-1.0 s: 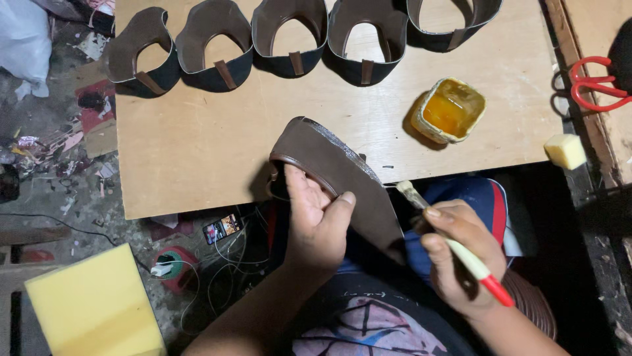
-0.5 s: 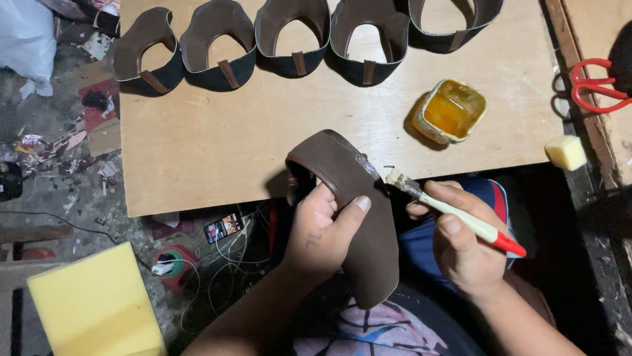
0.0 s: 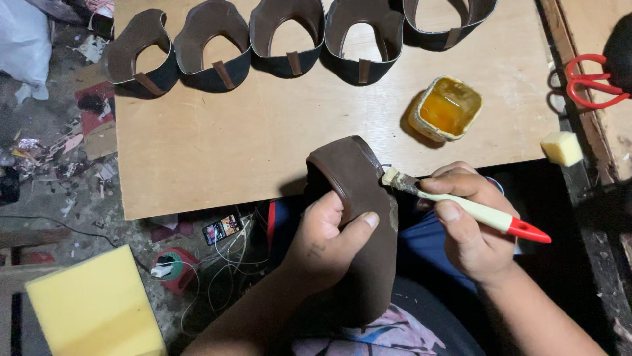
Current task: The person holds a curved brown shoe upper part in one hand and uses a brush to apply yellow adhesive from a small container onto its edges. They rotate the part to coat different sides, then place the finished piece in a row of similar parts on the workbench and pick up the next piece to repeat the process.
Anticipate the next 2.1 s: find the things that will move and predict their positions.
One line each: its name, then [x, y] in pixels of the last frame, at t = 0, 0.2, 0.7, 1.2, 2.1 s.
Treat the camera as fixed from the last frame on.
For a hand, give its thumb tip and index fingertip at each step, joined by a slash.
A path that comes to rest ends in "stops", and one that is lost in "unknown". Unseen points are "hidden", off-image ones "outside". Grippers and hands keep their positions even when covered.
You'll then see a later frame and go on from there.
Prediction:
brown leather shoe upper: [363, 206] [355, 202] [345, 190] [355, 219] [336, 185]
white glue brush with red tip: [466, 208] [464, 218] [439, 222] [464, 213] [494, 118]
left hand: [370, 219]/[379, 202] [364, 214]/[372, 195] [366, 211]/[366, 181] [358, 207]/[370, 201] [350, 211]/[352, 174]
right hand: [445, 208]/[432, 191] [439, 216]/[422, 206] [404, 243]/[430, 200] [447, 211]/[430, 203] [470, 121]/[479, 115]

